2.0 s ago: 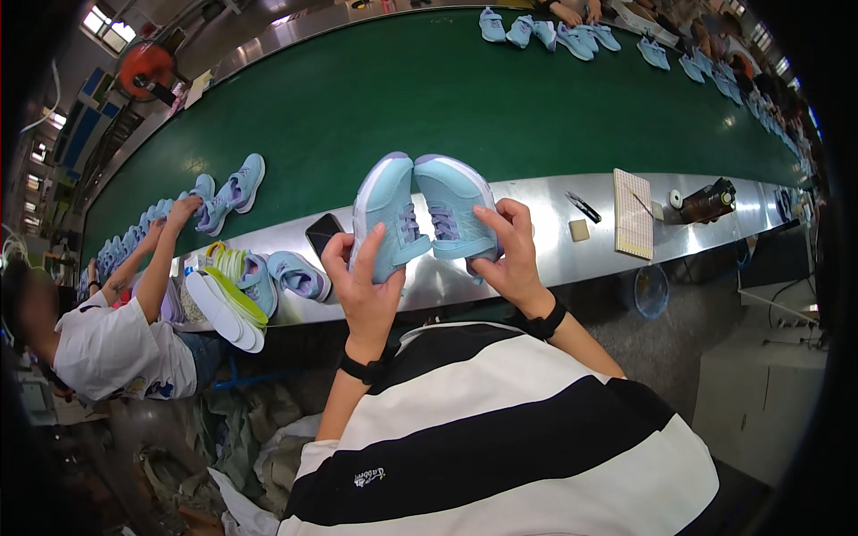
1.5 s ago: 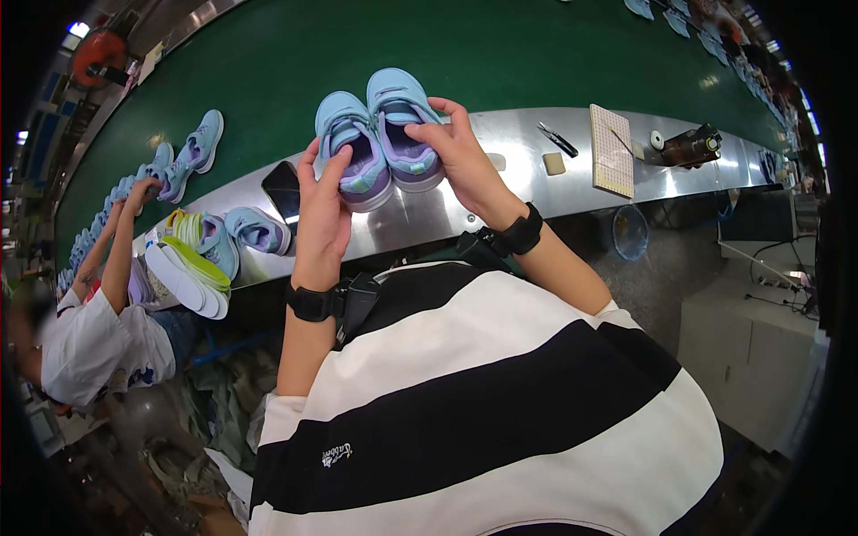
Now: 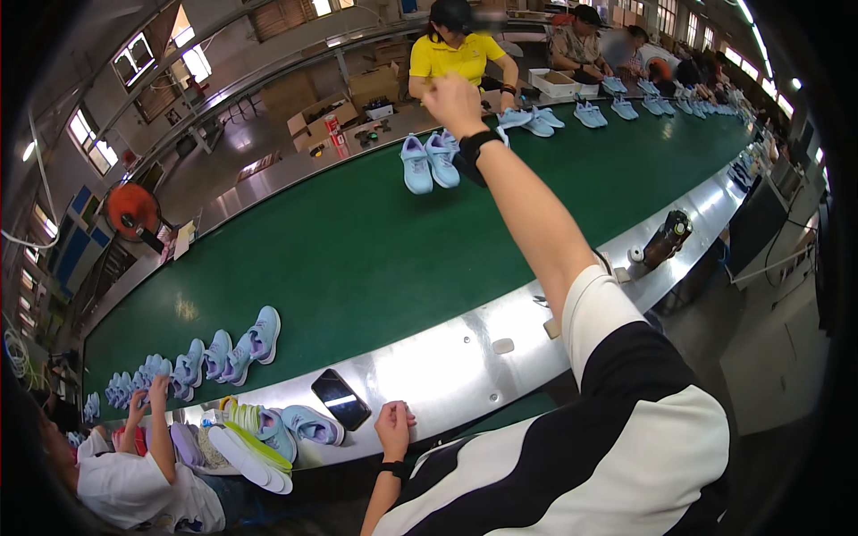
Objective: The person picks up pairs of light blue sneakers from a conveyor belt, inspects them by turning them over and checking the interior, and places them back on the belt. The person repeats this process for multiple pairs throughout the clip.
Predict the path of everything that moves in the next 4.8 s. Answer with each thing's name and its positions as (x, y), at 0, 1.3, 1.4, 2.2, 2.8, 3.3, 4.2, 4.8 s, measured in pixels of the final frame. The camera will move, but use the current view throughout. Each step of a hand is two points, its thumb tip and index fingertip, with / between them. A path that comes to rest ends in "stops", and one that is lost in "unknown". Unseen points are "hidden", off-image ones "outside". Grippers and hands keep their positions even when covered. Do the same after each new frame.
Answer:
left hand: (400, 405)/(404, 406) (287, 320)/(269, 315) (300, 316)/(283, 311) (461, 427)/(455, 413) (434, 472)/(440, 466) (459, 486)/(459, 487) (464, 476)/(471, 454) (465, 484)/(466, 475)
right hand: (427, 92)/(438, 92) (500, 391)/(493, 371) (496, 398)/(491, 386) (504, 413)/(510, 408) (523, 410)/(524, 407) (565, 388)/(572, 407) (566, 404)/(559, 399) (574, 412)/(564, 405)

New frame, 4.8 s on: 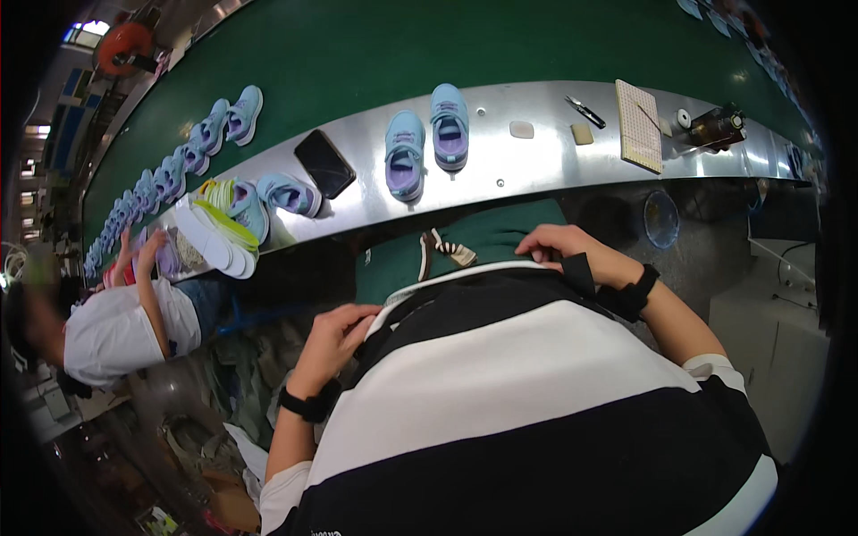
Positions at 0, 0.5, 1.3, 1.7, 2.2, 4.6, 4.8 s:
left hand: (372, 325)/(376, 312) (383, 327)/(380, 316) (386, 346)/(385, 314) (389, 347)/(383, 318) (360, 355)/(358, 351) (387, 326)/(376, 305) (384, 331)/(379, 308)
right hand: (540, 271)/(530, 255) (529, 252)/(528, 251) (544, 284)/(539, 271) (553, 285)/(549, 272) (559, 279)/(555, 274) (551, 256)/(556, 278) (553, 262)/(564, 280)

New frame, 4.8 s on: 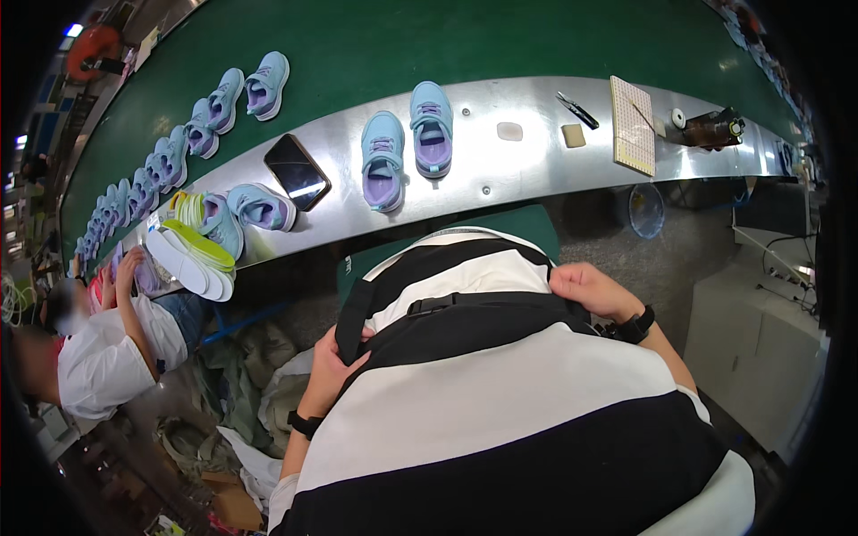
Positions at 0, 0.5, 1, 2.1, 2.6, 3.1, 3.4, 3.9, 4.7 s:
left hand: (370, 356)/(363, 331) (330, 309)/(350, 311) (353, 295)/(351, 306) (348, 339)/(343, 329) (362, 358)/(363, 336) (359, 320)/(369, 304) (364, 307)/(364, 290) (355, 315)/(363, 299) (362, 199)/(357, 192)
right hand: (544, 285)/(554, 301) (506, 255)/(518, 261) (501, 220)/(509, 220) (519, 277)/(519, 268) (549, 289)/(535, 278) (506, 260)/(503, 250) (491, 266)/(492, 254) (480, 258)/(478, 253) (456, 167)/(469, 160)

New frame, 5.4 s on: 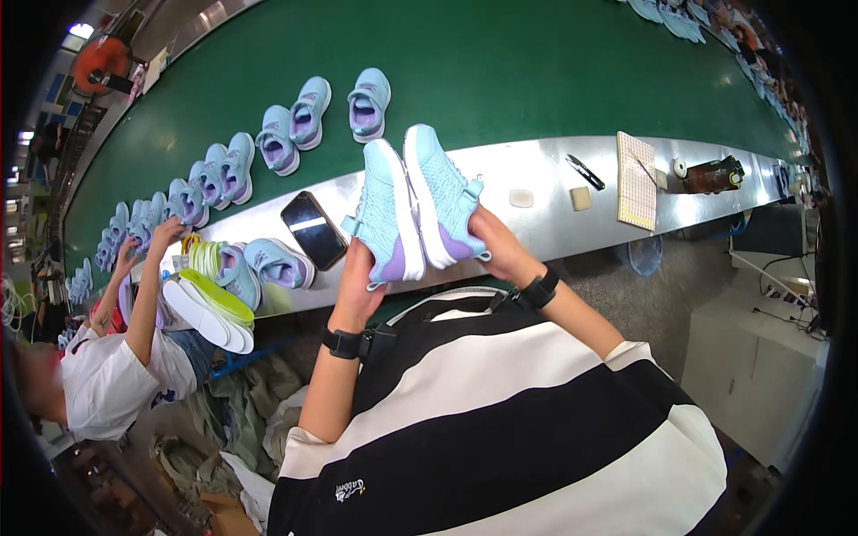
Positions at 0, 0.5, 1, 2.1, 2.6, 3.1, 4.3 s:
light blue sneaker: (386, 214) (383, 214) (378, 222) (393, 221) (397, 200) outside hidden
light blue sneaker: (444, 196) (439, 200) (447, 204) (445, 208) (438, 206) outside hidden
light blue sneaker: (310, 111) (310, 111) (310, 111) (310, 111) (310, 111) (344, 80) (339, 215)
light blue sneaker: (369, 103) (369, 103) (369, 103) (369, 103) (369, 103) (386, 82) (420, 198)
left hand: (361, 232)/(373, 213) (393, 251)/(364, 205) (353, 226)/(373, 216) (362, 233)/(373, 216) (353, 169)/(356, 151) (395, 144)/(393, 119) (344, 261)/(331, 217)
right hand: (460, 222)/(442, 198) (454, 234)/(452, 186) (472, 189)/(456, 180) (467, 202)/(446, 196) (423, 221)/(420, 217) outside (438, 229)/(424, 199)

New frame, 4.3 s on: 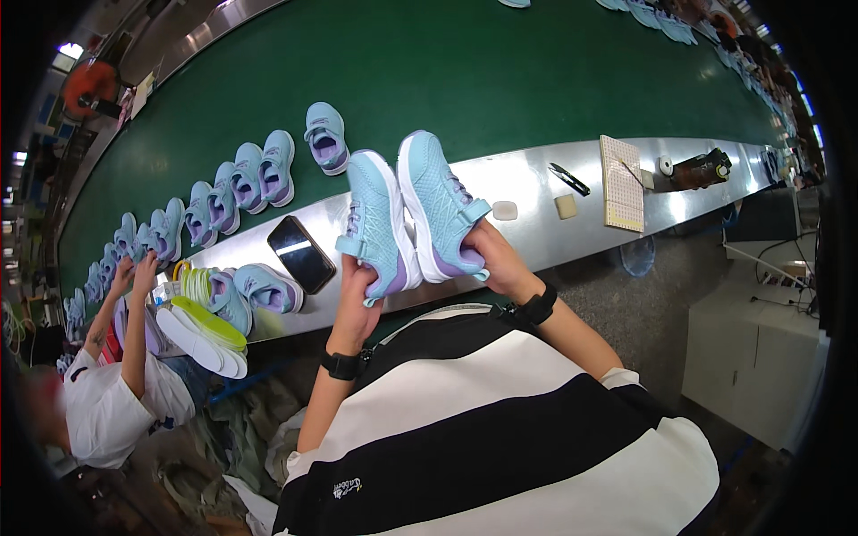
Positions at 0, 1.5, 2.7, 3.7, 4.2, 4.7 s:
light blue sneaker: (379, 225) (362, 329) (328, 435) (334, 416) (341, 410) (392, 244)
light blue sneaker: (441, 208) (384, 249) stops
tan rubber cleaning block: (566, 206) (566, 206) (331, 426) (341, 426) (300, 405) (517, 225)
left hand: (373, 269)/(355, 228) (285, 276)/(326, 235) (341, 419)/(335, 342) (289, 343)/(324, 334) (290, 332)/(319, 335) (368, 206)/(353, 195)
right hand: (460, 235)/(443, 208) (501, 239)/(503, 212) (350, 393)/(343, 370) (350, 385)/(357, 375) (332, 375)/(343, 359) (505, 224)/(518, 209)

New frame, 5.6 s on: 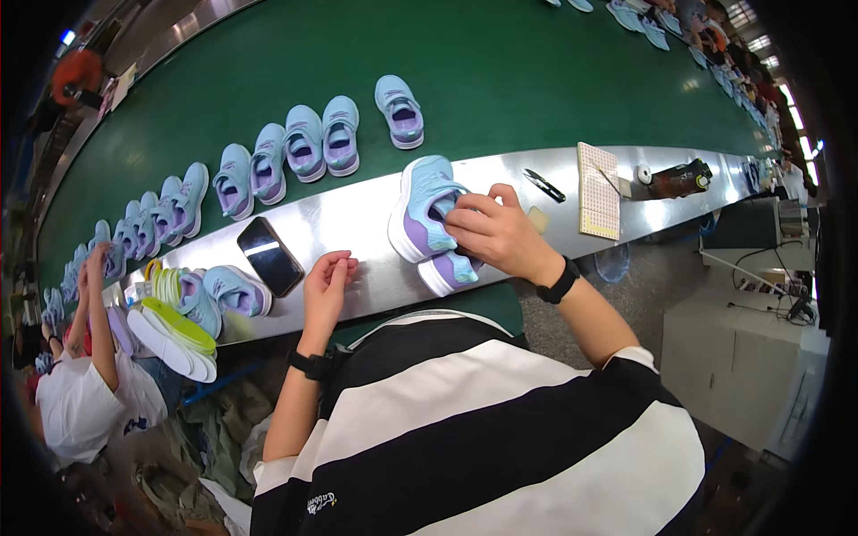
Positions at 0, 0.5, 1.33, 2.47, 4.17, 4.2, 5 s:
light blue sneaker: (449, 265) (467, 235) (432, 270) (413, 270) (493, 2) outside outside
light blue sneaker: (425, 208) (421, 223) (393, 239) (378, 245) outside outside outside
light blue sneaker: (399, 111) (399, 111) (399, 111) (399, 111) (399, 111) (399, 111) (376, 164)
light blue sneaker: (341, 135) (341, 135) (341, 135) (341, 135) (341, 135) (349, 124) (316, 171)
black thread snips: (544, 185) (544, 185) (544, 185) (437, 205) (477, 206) stops
left hand: (344, 259)/(349, 252) (410, 247)/(406, 225) (384, 236)/(381, 238) (353, 258)/(352, 256) (341, 162)/(334, 143) (345, 155)/(336, 133) (292, 192)/(298, 171)
right hand: (462, 240)/(446, 229) (467, 263)/(454, 254) (425, 289)/(421, 283) (439, 215)/(443, 198) outside outside (387, 195)/(390, 162)

